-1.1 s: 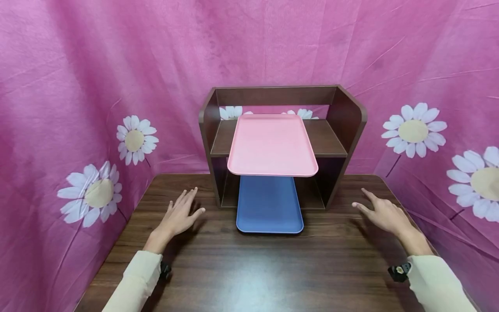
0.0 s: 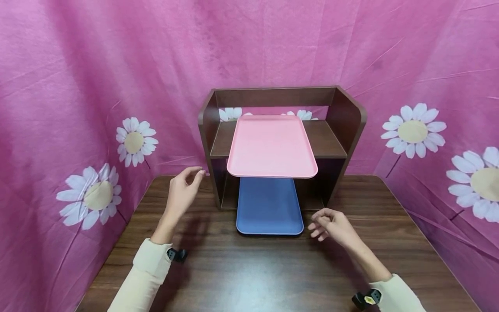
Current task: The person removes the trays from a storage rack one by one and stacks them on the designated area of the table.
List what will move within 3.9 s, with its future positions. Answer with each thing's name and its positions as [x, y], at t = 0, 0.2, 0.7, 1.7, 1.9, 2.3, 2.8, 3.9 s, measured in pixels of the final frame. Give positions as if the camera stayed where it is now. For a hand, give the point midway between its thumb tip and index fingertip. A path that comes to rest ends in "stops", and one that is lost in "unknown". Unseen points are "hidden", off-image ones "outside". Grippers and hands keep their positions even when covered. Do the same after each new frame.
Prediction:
blue plastic tray: [268, 199] [268, 199] [268, 199] [268, 199] [268, 200] [273, 199] [278, 200] [282, 196]
left hand: [205, 171] [205, 163] [211, 155] stops
right hand: [319, 221] [312, 223] [296, 235] [286, 240] [285, 239] [290, 231] [302, 225] [313, 217]

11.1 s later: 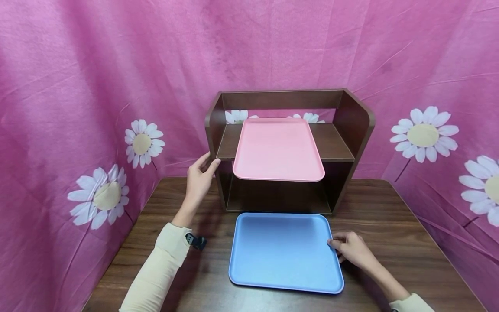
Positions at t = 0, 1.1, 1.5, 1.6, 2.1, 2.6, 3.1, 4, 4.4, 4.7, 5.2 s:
right hand: [335, 247] [337, 247] [337, 247] [336, 247] [337, 245] [335, 226] [325, 207] [307, 187] [298, 183] [296, 179] [302, 173]

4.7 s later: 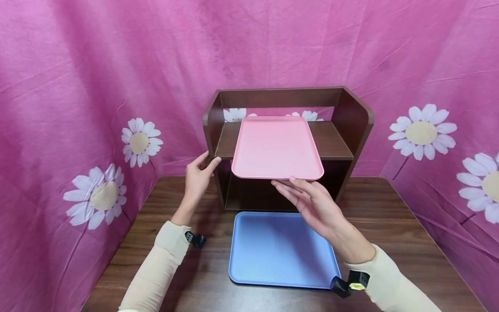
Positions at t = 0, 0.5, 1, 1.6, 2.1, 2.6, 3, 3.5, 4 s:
pink plastic tray: [276, 146] [280, 145] [291, 145] stops
right hand: [295, 178] [301, 172] [319, 169] [324, 171] [328, 171] [332, 170] [334, 166] [340, 163] [348, 163]

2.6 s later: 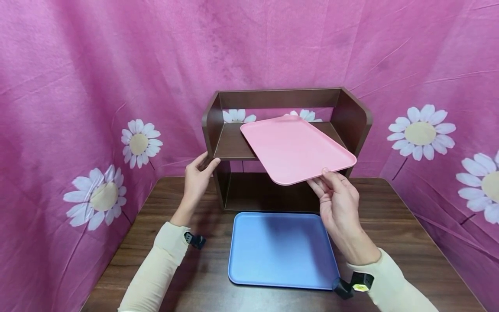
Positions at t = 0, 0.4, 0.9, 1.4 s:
right hand: [330, 170] [332, 166] [338, 164] [346, 164]

